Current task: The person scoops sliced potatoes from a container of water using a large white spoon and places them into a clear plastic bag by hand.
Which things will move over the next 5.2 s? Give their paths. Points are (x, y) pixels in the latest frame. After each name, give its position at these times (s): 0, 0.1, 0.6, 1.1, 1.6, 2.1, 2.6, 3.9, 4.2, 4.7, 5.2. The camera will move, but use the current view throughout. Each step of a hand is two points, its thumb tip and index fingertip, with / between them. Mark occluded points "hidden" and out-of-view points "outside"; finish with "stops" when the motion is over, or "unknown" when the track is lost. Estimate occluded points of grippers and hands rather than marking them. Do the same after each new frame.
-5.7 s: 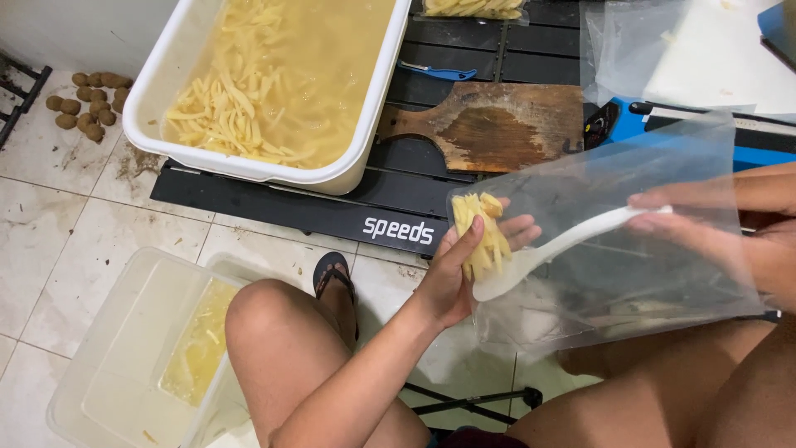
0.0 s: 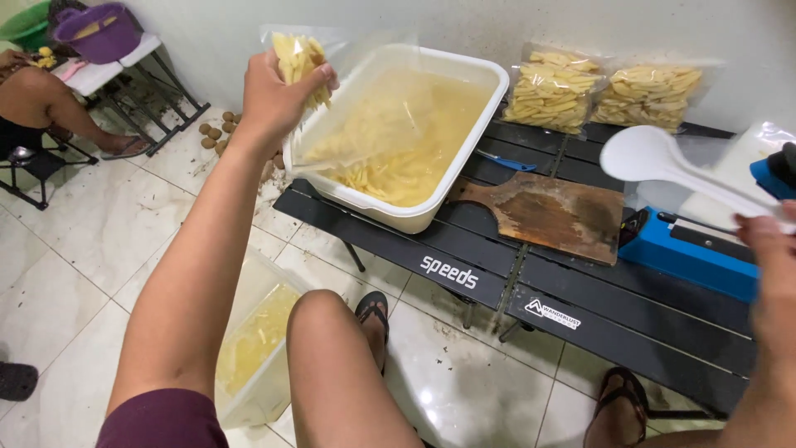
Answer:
clear plastic bag with a few potato strips: (342, 106) (346, 100) (350, 83) (337, 82) (315, 131) (382, 195) (406, 202) (434, 192) (440, 198) (424, 177) (408, 175)
large white plastic spoon: (690, 178) (664, 176) (624, 193) (621, 195) (652, 165) (618, 188) hidden (392, 161) (378, 164) (472, 105) (412, 139)
left hand: (331, 68)/(317, 66) (338, 65)/(329, 62) (350, 49)/(333, 48) (344, 46)/(330, 50) (269, 155)/(265, 150) (302, 212)/(315, 202) (321, 216)/(338, 211) (335, 207)/(372, 195) (337, 206)/(378, 190) (318, 201)/(360, 189) (319, 206)/(370, 187)
right hand: (764, 218)/(774, 198) (720, 211)/(746, 201) (663, 218)/(680, 207) (679, 224)/(691, 218) (683, 226)/(694, 226) (638, 259)/(629, 226) unknown

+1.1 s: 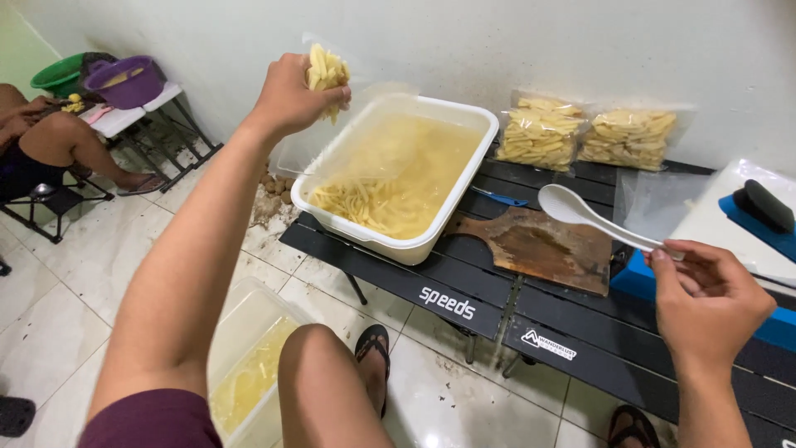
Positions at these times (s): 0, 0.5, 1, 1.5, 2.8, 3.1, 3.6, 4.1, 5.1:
clear plastic bag with a few potato strips: (342, 124) (321, 167) (382, 224) (404, 231) (431, 221) (436, 227) (421, 208) (406, 206) (406, 208)
large white plastic spoon: (603, 224) (633, 196) (605, 218) hidden (390, 193) (377, 196) (461, 144) (408, 174) (398, 238)
left hand: (349, 94)/(336, 98) (279, 188)/(276, 184) (308, 240)/(320, 231) (325, 245)/(341, 239) (338, 236)/(373, 224) (340, 235)/(379, 221) (323, 231)/(362, 219) (323, 235)/(371, 218) (310, 224)/(347, 219)
right hand: (658, 250)/(668, 245) (666, 253)/(677, 253) (628, 285)/(618, 254) unknown

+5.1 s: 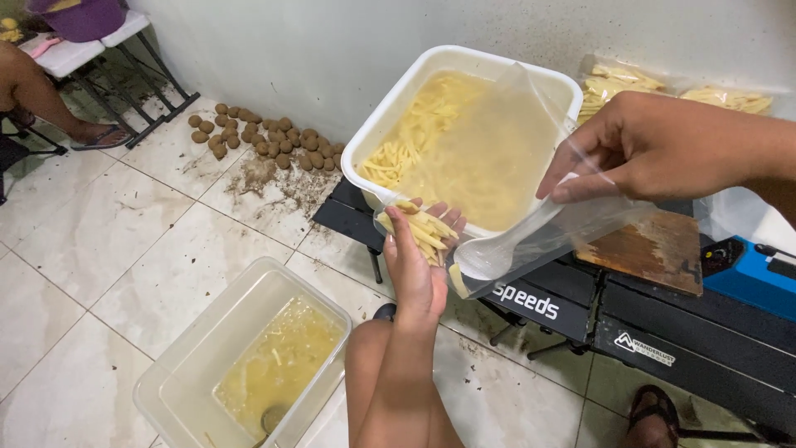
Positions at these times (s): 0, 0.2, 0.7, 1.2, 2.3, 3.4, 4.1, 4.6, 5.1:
clear plastic bag with a few potato strips: (510, 197) (513, 200) (517, 211) (543, 215) (543, 205) (563, 194) (586, 203) (559, 199) (576, 197)
large white plastic spoon: (514, 236) (509, 238) (521, 247) (549, 210) (540, 213) (545, 154) (553, 168) (560, 195) (556, 164)
left hand: (388, 212)/(422, 205) (394, 210)/(426, 203) (410, 205)/(437, 203) (418, 207)/(450, 200) (460, 223)/(450, 203) (480, 228)/(469, 208) (481, 230)/(485, 214) (469, 228)/(477, 217) (473, 228)/(484, 210)
right hand: (560, 199)/(541, 211) (572, 189)/(552, 202) (581, 190)/(564, 208) (629, 155)/(614, 163) (605, 150)/(593, 157) (615, 82)/(612, 94) (625, 93)/(614, 107) (631, 114)/(620, 118) (629, 95)/(619, 101)

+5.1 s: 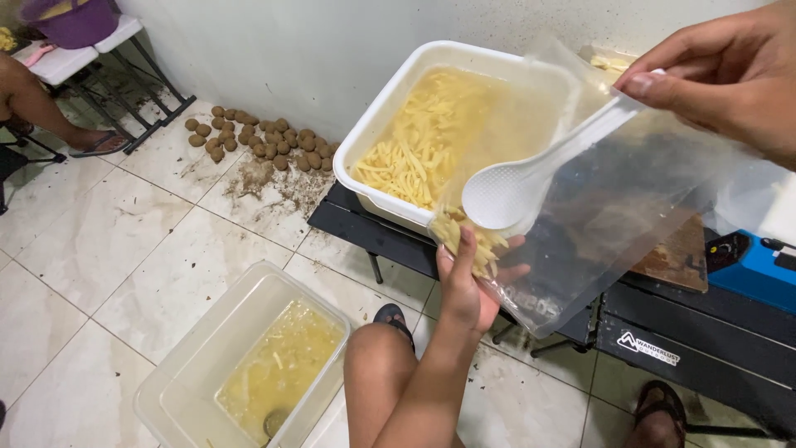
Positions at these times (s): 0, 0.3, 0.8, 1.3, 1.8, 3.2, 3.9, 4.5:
clear plastic bag with a few potato strips: (572, 193) (564, 208) (290, 177) (262, 193) (282, 190) (343, 167) stops
large white plastic spoon: (550, 161) (529, 193) (594, 23) (488, 123) (471, 158) (496, 176) (509, 174) (490, 184)
left hand: (467, 228)/(479, 208) (469, 225)/(461, 213) (278, 240)/(310, 206) (229, 257)/(268, 202) (243, 245)/(273, 200) (300, 233)/(340, 196) stops
right hand: (623, 87)/(614, 93) (600, 112)/(588, 127) (630, 55)/(642, 57) (523, 120)/(527, 130) (492, 146)/(499, 164) (511, 161)/(536, 173) (524, 162)/(533, 159) (502, 172)/(509, 174)

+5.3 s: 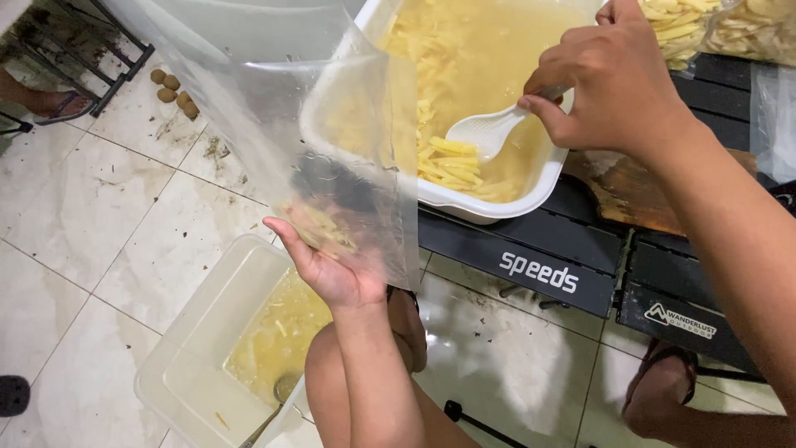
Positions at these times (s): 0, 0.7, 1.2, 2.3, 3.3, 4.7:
clear plastic bag with a few potato strips: (305, 137) (318, 137) (319, 139) (315, 144) (316, 145) (322, 143)
large white plastic spoon: (507, 119) (504, 125) (487, 125) (505, 133) (526, 97) (526, 155)
spoonful of potato strips: hidden (449, 157) (446, 160) (455, 166) (469, 113) (463, 174)
left hand: (268, 220)/(311, 176) (273, 217)/(314, 173) (276, 216)/(310, 175) (271, 216)/(311, 171) (272, 217)/(307, 174) (279, 215)/(312, 197)
right hand: (525, 97)/(530, 98) (516, 107)/(523, 115) (493, 108)/(505, 115) (514, 114)/(522, 114) (554, 81)/(558, 90) (548, 132)/(549, 137)

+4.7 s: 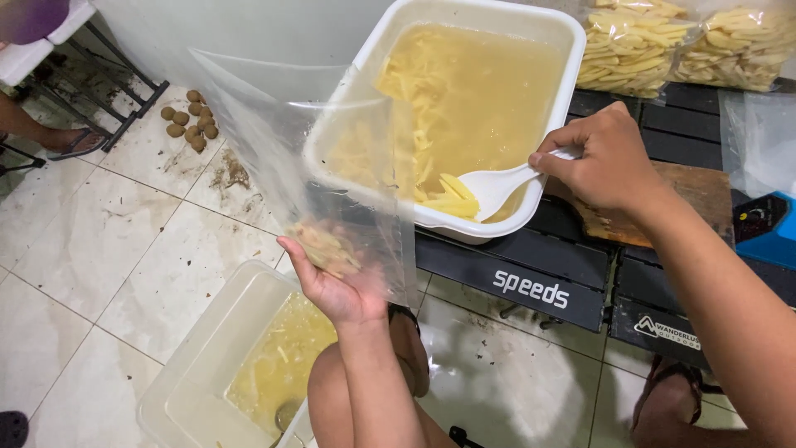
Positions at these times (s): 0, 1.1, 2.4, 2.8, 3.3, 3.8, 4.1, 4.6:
clear plastic bag with a few potato strips: (323, 172) (332, 174) (372, 183) (434, 207) (386, 248) (528, 277) (569, 287) (636, 302)
large white plastic spoon: (512, 178) (544, 144) (551, 153) (616, 146) (645, 157) outside outside outside
spoonful of potato strips: (455, 197) (484, 152) (488, 160) (555, 147) (586, 158) (689, 186) (725, 242) (718, 296)
left hand: (283, 238)/(314, 221) (285, 238)/(311, 207) (311, 234)/(328, 216) (351, 253)/(371, 227) (307, 305)/(338, 276) (417, 285)/(451, 257) (448, 290)/(483, 264) (507, 296)/(527, 270)
right hand: (531, 156)/(533, 161) (578, 125)/(580, 136) (580, 135)/(584, 149) (663, 129)/(667, 148) (704, 140)/(698, 156) outside outside outside

